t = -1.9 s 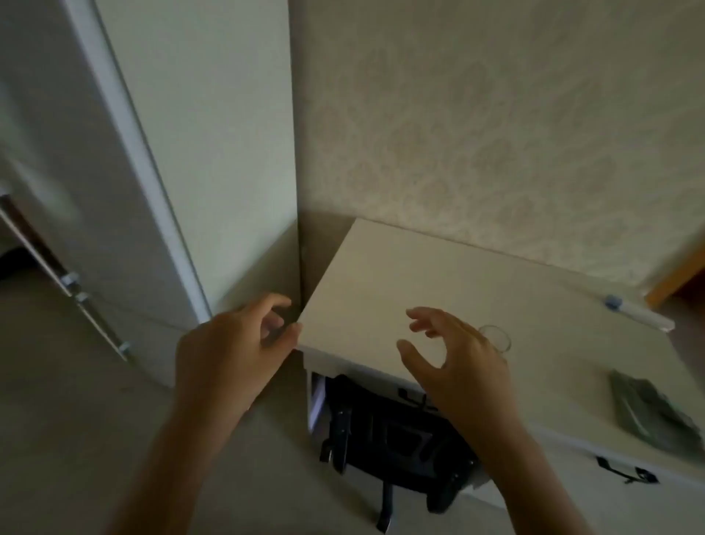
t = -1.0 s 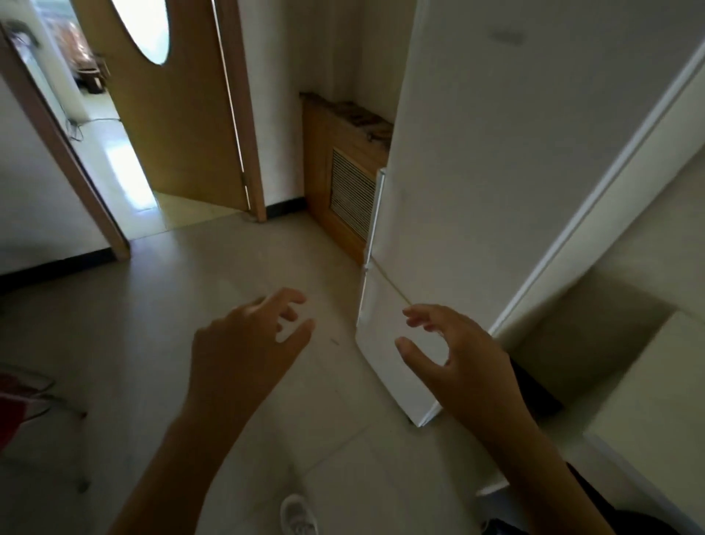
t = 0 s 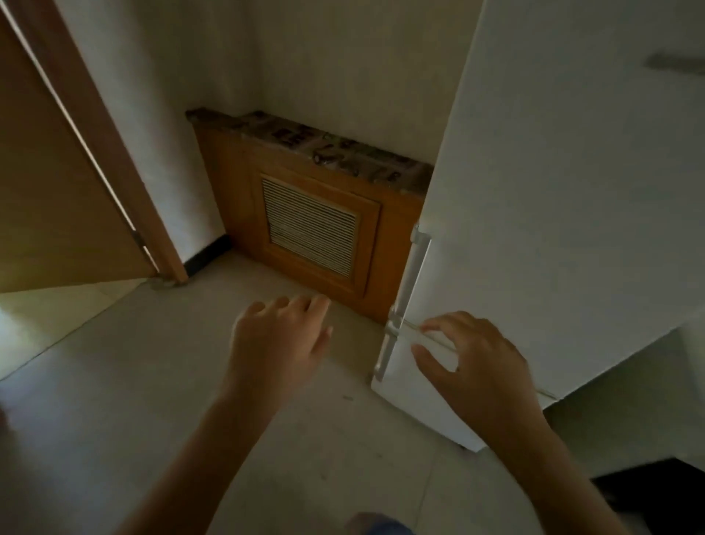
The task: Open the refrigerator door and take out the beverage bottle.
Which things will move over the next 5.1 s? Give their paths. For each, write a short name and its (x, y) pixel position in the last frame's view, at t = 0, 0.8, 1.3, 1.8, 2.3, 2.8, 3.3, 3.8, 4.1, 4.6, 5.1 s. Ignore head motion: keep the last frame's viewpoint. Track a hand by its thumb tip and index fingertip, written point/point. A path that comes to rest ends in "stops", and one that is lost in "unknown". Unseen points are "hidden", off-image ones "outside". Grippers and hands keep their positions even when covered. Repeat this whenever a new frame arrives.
white upper refrigerator door: (562, 199) (562, 199) (562, 199) (589, 198) (584, 209) (618, 244) (692, 328) outside outside outside outside
clear bottle of dark red drink: hidden hidden hidden hidden hidden hidden (528, 219) (528, 219) (528, 219) (528, 219) (632, 227)
white bottle cap: hidden hidden hidden hidden hidden hidden (564, 143) (564, 143) (564, 143) (564, 143) (677, 139)
left hand: (320, 333)/(311, 313) (369, 198)/(372, 189) (438, 156)/(455, 97) (449, 153)/(457, 110) (447, 153)/(453, 109) (429, 187)/(458, 142) (440, 271)/(497, 231) (455, 315)/(510, 302) (494, 357)/(559, 346) (646, 413)/outside outside
right hand: (413, 346)/(417, 329) (396, 233)/(410, 228) (405, 232)/(431, 229) (409, 227)/(418, 245) (410, 230)/(420, 249) (395, 289)/(416, 296) (429, 300)/(486, 286) (530, 435)/(642, 453) (615, 519)/outside outside outside

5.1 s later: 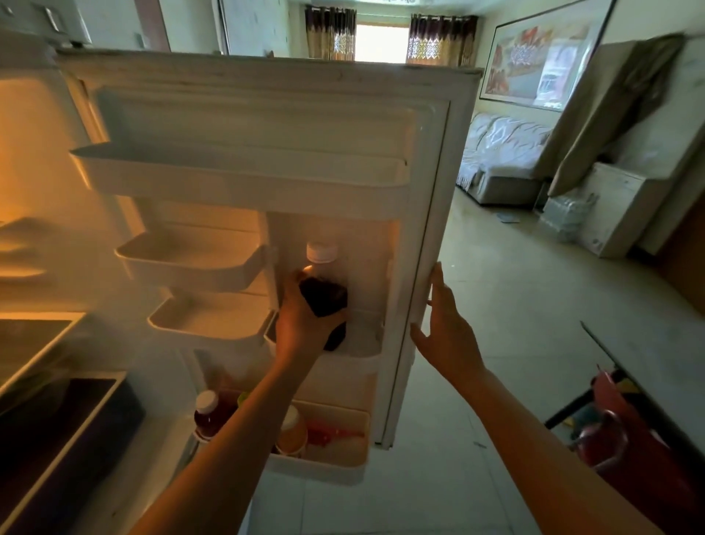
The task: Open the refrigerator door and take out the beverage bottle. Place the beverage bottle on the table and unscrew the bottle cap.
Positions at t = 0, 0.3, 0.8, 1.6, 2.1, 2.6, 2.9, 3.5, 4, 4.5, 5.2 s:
clear bottle of dark red drink: (324, 300) (332, 299) (618, 374) outside (553, 244) (473, 197) (421, 191) (321, 179) (278, 180) (241, 187) (225, 185)
white bottle cap: (322, 252) (327, 254) hidden outside (582, 208) (488, 170) (428, 167) (322, 160) (273, 163) (235, 171) (218, 164)
left hand: (351, 309)/(307, 268) (356, 315)/(314, 274) (479, 344)/(418, 274) (611, 405)/(558, 338) (518, 291)/(483, 257) (453, 237)/(424, 218) (408, 225)/(381, 210) (322, 203)/(298, 194) (282, 193)/(261, 188) (249, 199)/(226, 193) (233, 196)/(211, 188)
right hand: (403, 323)/(440, 265) (413, 320)/(441, 265) (512, 348)/(514, 322) (635, 416)/(624, 392) (538, 298)/(533, 290) (461, 239)/(456, 235) (416, 218)/(411, 216) (331, 194)/(326, 194) (286, 181)/(281, 181) (239, 175)/(232, 179) (211, 174)/(209, 176)

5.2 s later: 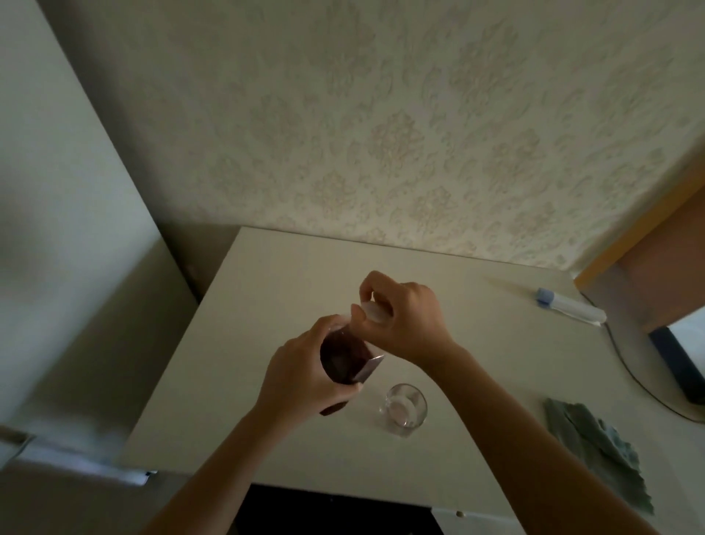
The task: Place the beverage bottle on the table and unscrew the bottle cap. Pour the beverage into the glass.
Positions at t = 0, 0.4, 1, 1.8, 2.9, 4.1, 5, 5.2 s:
clear bottle of dark red drink: (347, 359) (349, 352) (346, 362) (343, 365) (353, 376) (362, 389) (359, 394) (358, 396)
white bottle cap: (374, 312) (373, 312) (378, 325) (387, 315) (439, 403) hidden hidden hidden
small clear drinking glass: (403, 409) (403, 409) (403, 409) (403, 409) (403, 409) (413, 404) (405, 392) (403, 396)
left hand: (368, 388)/(349, 322) (366, 378)/(346, 312) (361, 394)/(350, 323) (356, 396)/(345, 328) (359, 409)/(354, 349) (360, 431)/(357, 354) (331, 444)/(349, 368) (335, 434)/(353, 363)
right hand: (351, 306)/(365, 303) (365, 299)/(370, 298) (368, 329)/(350, 307) (376, 328)/(360, 284) (433, 425)/(439, 379) (405, 434)/(412, 368) (395, 418)/(404, 358) (386, 412)/(403, 360)

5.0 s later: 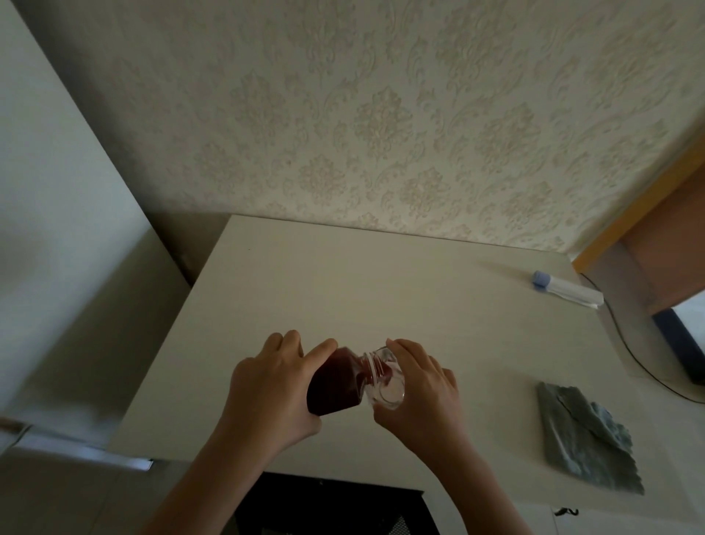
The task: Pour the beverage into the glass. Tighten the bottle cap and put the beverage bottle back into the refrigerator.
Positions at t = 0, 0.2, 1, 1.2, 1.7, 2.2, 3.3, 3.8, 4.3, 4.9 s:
clear bottle of dark red drink: (337, 381) (336, 382) (333, 385) (331, 385) (319, 375) (298, 387) (313, 389) (334, 378) (335, 377) (330, 420)
white bottle cap: hidden hidden hidden hidden hidden (431, 389) (426, 403) (424, 340) (362, 343) (355, 380)
small clear drinking glass: (387, 378) (384, 382) (385, 383) (388, 382) (388, 378) (389, 393) stops
left hand: (308, 431)/(327, 354) (311, 421)/(331, 349) (319, 424)/(332, 347) (322, 425)/(332, 346) (334, 409)/(313, 345) (320, 413)/(291, 363) (332, 416)/(308, 367) (357, 412)/(325, 353) (367, 421)/(335, 338) (355, 465)/(345, 368)
right hand: (375, 404)/(385, 344) (365, 398)/(384, 346) (365, 401)/(383, 348) (364, 398)/(385, 347) (365, 394)/(392, 343) (375, 406)/(397, 365) (424, 411)/(419, 394) (413, 350)/(428, 334) (358, 364)/(368, 325) (333, 404)/(366, 364)

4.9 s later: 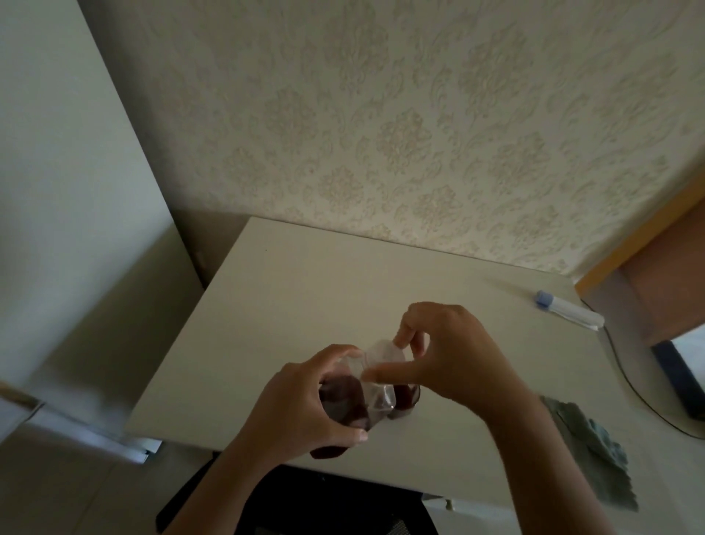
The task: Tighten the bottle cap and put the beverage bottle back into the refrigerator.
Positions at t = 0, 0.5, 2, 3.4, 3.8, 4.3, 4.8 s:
clear bottle of dark red drink: (352, 399) (328, 400) (331, 361) outside hidden hidden hidden
white bottle cap: (386, 357) (364, 360) hidden outside hidden hidden hidden
left hand: (373, 442)/(370, 353) (353, 439)/(350, 351) (348, 384)/(330, 309) outside unknown
right hand: (363, 379)/(390, 350) (370, 372)/(341, 333) (364, 319)/(359, 323) (276, 531)/(262, 473) outside unknown

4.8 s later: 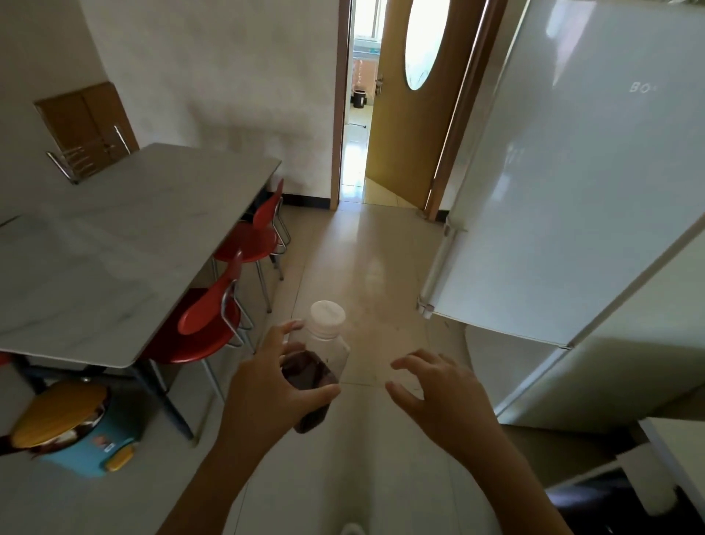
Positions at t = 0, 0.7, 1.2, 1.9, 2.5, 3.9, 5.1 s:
white upper refrigerator door: (573, 182) (573, 182) (573, 182) (573, 182) (573, 182) (573, 182) (552, 144)
clear bottle of dark red drink: (314, 370) (330, 216) (357, 161) (439, 143) (505, 137) (527, 150) (521, 94)
white bottle cap: (326, 318) (339, 185) (368, 142) (452, 130) (526, 126) (549, 132) (530, 87)
left hand: (345, 398)/(308, 323) (348, 222)/(327, 190) (364, 159)/(362, 143) (438, 145)/(447, 130) (497, 137)/(524, 124) (511, 155)/(553, 150) (492, 101)/(531, 89)
right hand: (383, 383)/(386, 365) (374, 221)/(378, 218) (388, 166)/(397, 172) (452, 153)/(462, 156) (502, 151)/(507, 159) (492, 149)/(497, 149) (479, 138)/(496, 134)

